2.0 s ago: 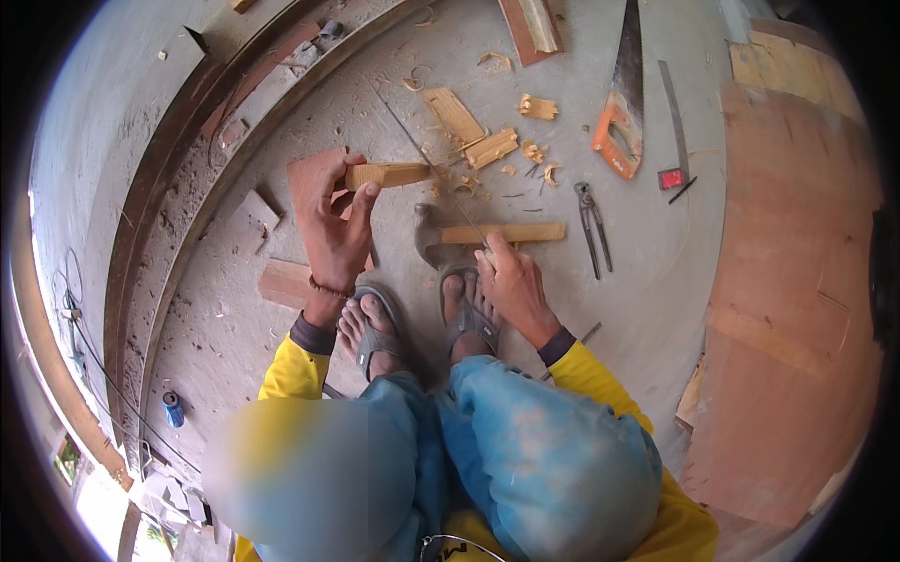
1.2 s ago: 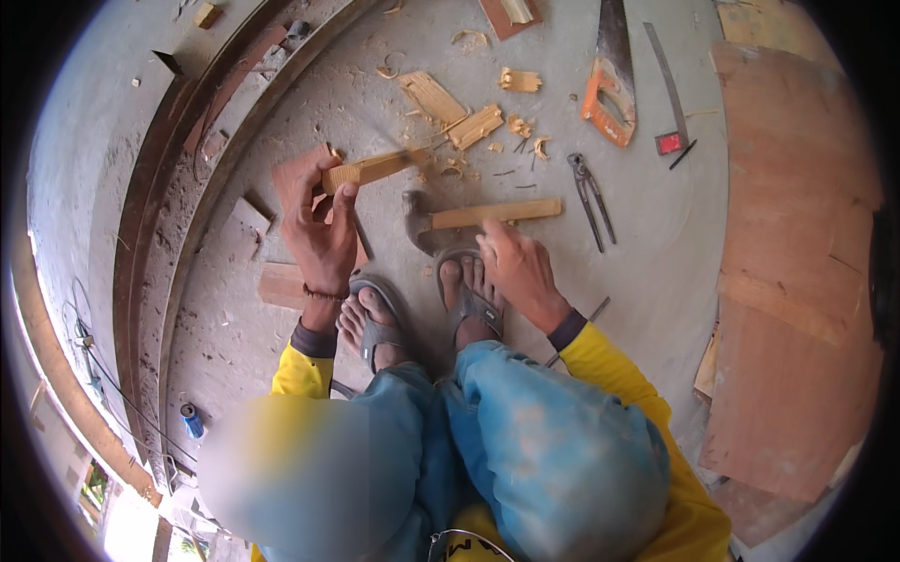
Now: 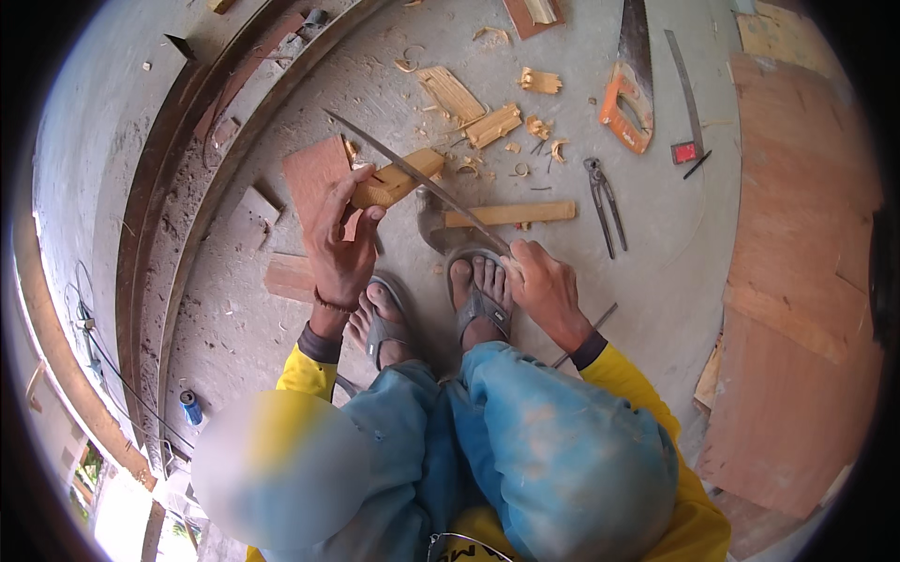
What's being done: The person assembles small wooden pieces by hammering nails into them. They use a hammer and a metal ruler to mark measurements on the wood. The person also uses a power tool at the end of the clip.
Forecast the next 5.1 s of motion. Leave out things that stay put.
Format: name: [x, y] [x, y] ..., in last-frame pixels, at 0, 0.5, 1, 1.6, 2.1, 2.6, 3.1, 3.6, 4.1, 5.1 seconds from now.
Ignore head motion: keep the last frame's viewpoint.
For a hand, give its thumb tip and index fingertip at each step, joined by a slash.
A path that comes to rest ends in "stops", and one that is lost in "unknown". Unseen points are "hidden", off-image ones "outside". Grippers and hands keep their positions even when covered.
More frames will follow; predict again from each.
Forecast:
light wooden block: [397, 180] [400, 181] [435, 198] [445, 209] [440, 199] [362, 162] [408, 121] [385, 139] [387, 130] [362, 143]
long machete with wooden handle: [433, 188] [440, 192] [634, 219] [632, 239] stops
reddish-brown plywood rectangle: [328, 197] [328, 197] [328, 197] [328, 197] [339, 202] [346, 170] [349, 164] [365, 149] [369, 122] [363, 133]
left hand: [387, 208]/[368, 167] [382, 209]/[370, 167] [435, 256]/[433, 221] [426, 210]/[423, 203] [341, 222]/[309, 221] [352, 197]/[357, 184] [344, 177]/[354, 169] [353, 167]/[357, 148] [363, 149]/[357, 129] [350, 145]/[363, 135]
right hand: [508, 260]/[515, 246] [504, 268]/[513, 257] [611, 281]/[629, 272] [454, 238]/[473, 183] [436, 193]/[431, 207] [370, 202]/[383, 150] [407, 154]/[430, 112] [393, 178]/[406, 137] [392, 156]/[411, 130] [376, 189]/[385, 111]

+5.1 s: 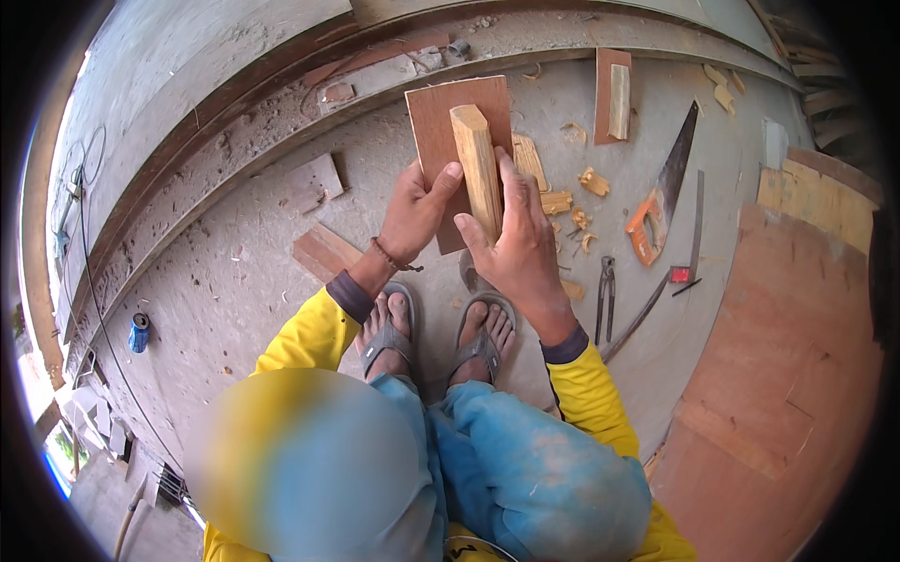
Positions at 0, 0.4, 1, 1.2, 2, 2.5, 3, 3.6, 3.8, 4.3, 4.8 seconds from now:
light wooden block: [477, 169] [469, 177] [486, 166] [485, 166] [485, 162] [489, 159] [482, 153] [488, 155] [492, 155] [498, 158] [505, 154]
reddish-brown plywood rectangle: [463, 162] [460, 166] [471, 161] [471, 160] [474, 153] [477, 152] [474, 144] [479, 151] [481, 150] [488, 154] [492, 152]
left hand: [457, 165]/[462, 163] [441, 152]/[455, 158] [465, 166]/[458, 165] [463, 164]/[463, 161] [464, 138]/[471, 139] [467, 139]/[472, 143] [456, 130]/[470, 137] [467, 143]/[471, 148] [470, 146]/[470, 150] [478, 150]/[474, 151] [485, 148]/[477, 151]
right hand: [468, 210]/[508, 155] [497, 205]/[516, 156] [484, 206]/[511, 165] [480, 207]/[509, 162] [479, 195]/[507, 146] [484, 194]/[513, 151] [484, 186]/[508, 145] [479, 194]/[511, 148] [482, 193]/[512, 156] [486, 195]/[515, 161] [492, 191]/[520, 160]

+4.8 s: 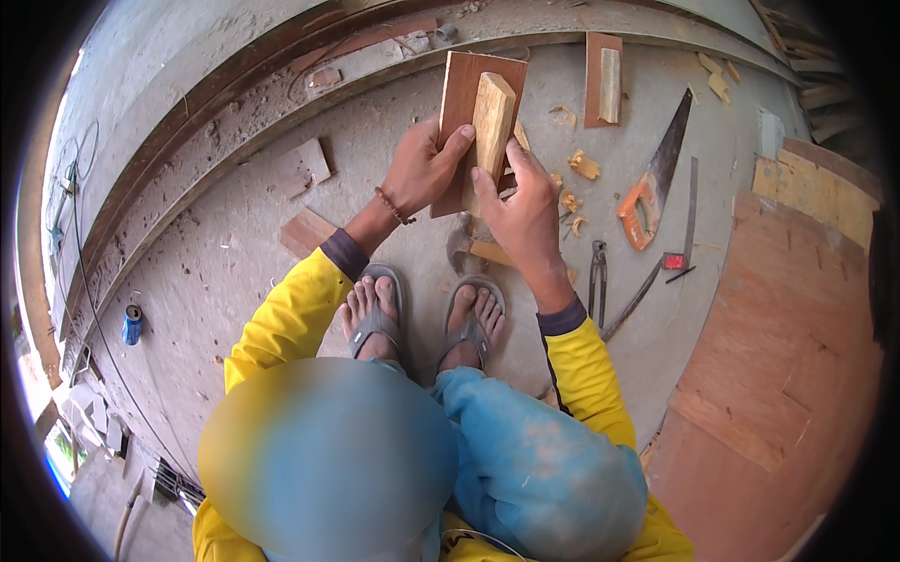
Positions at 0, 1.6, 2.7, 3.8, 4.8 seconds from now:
light wooden block: [491, 135] [468, 135] hidden hidden hidden
reddish-brown plywood rectangle: [477, 132] [459, 125] [420, 159] [394, 203] [396, 200]
left hand: [470, 129]/[463, 133] [448, 129]/[457, 129] [402, 174]/[421, 142] [384, 220]/[387, 199] [409, 193]/[411, 189]
right hand: [477, 171]/[506, 141] [464, 178]/[492, 128] [517, 172]/[479, 169] [421, 195]/[442, 179] [495, 196]/[503, 191]

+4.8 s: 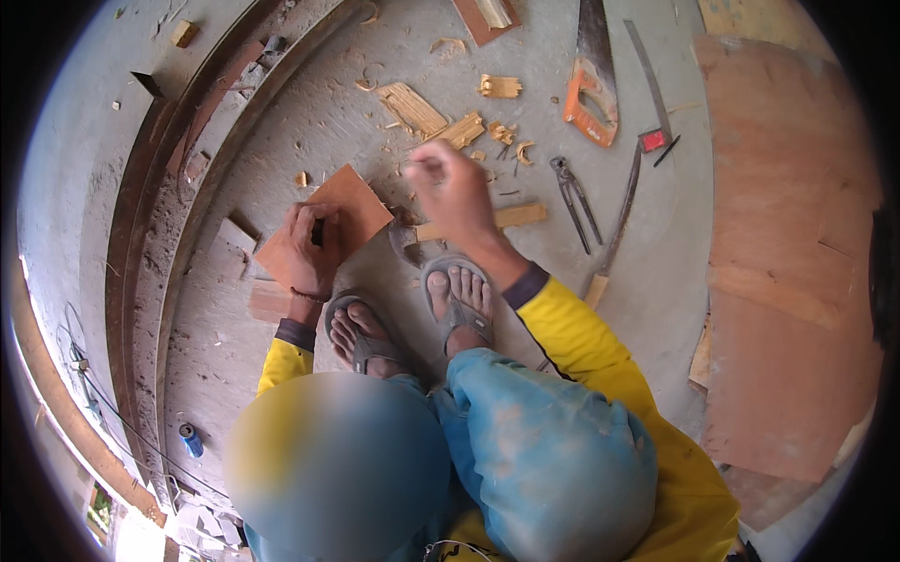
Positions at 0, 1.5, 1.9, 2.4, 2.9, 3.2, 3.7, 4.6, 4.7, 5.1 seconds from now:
small metal nail: hidden hidden hidden [542, 151] [548, 155] [558, 165] [481, 182] [335, 206] [336, 207] hidden
right hand: [417, 172]/[424, 161] [517, 162]/[512, 155] [522, 170]/[518, 165] [539, 137]/[537, 135] [553, 145]/[553, 143] [556, 153]/[555, 146] [481, 182]/[486, 176] [382, 194]/[388, 185] [381, 195]/[388, 182] [366, 201]/[383, 195]

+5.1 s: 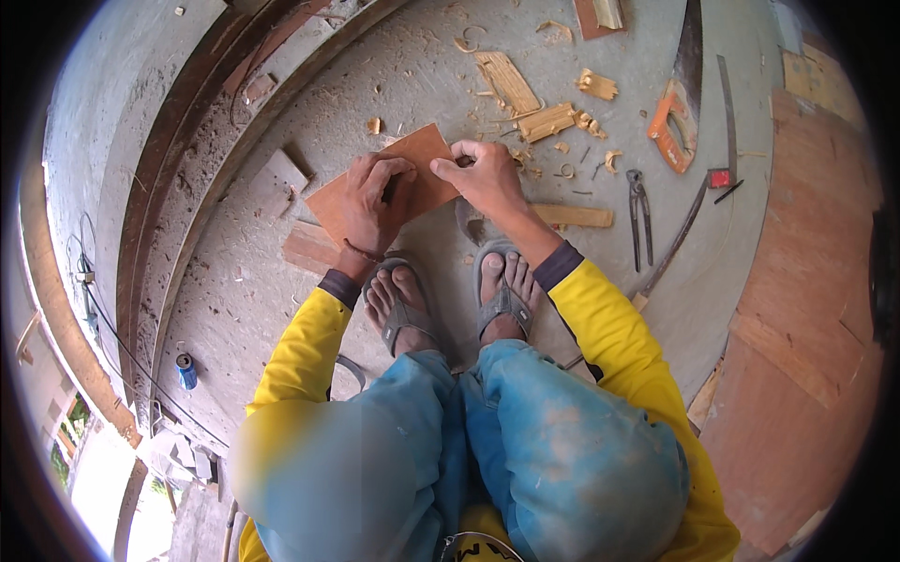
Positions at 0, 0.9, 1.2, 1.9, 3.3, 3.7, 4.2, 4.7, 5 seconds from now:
claw hammer with wooden handle: [537, 214] [537, 214] [537, 214] [537, 214] [482, 197] [476, 195] [477, 197] [486, 191] [482, 191]
right hand: [434, 164]/[452, 162] [429, 163]/[452, 165] [428, 164]/[451, 166] [426, 164]/[451, 167] [490, 219]/[487, 192] [486, 212]/[482, 183] stops

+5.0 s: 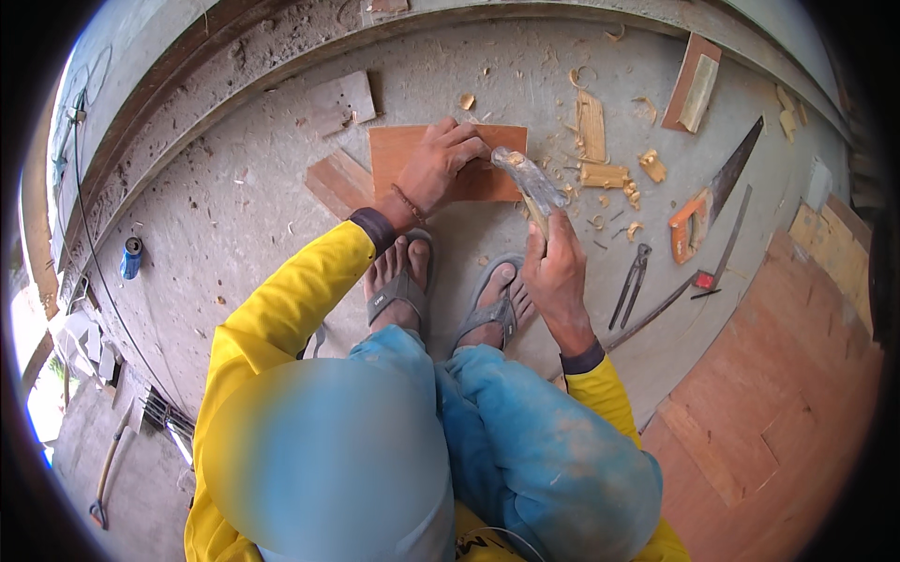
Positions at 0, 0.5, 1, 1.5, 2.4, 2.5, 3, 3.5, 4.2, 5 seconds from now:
claw hammer with wooden handle: [537, 207] [535, 207] [536, 207] [552, 228] [534, 212] [536, 213] [538, 219] [542, 209] [542, 200] [544, 224]
left hand: [477, 164]/[485, 156] [473, 164]/[486, 156] [480, 164]/[483, 157] [481, 165]/[484, 158] [482, 163]/[473, 132] [479, 161]/[471, 132] [483, 164]/[472, 139] [497, 196]/[490, 116] stops

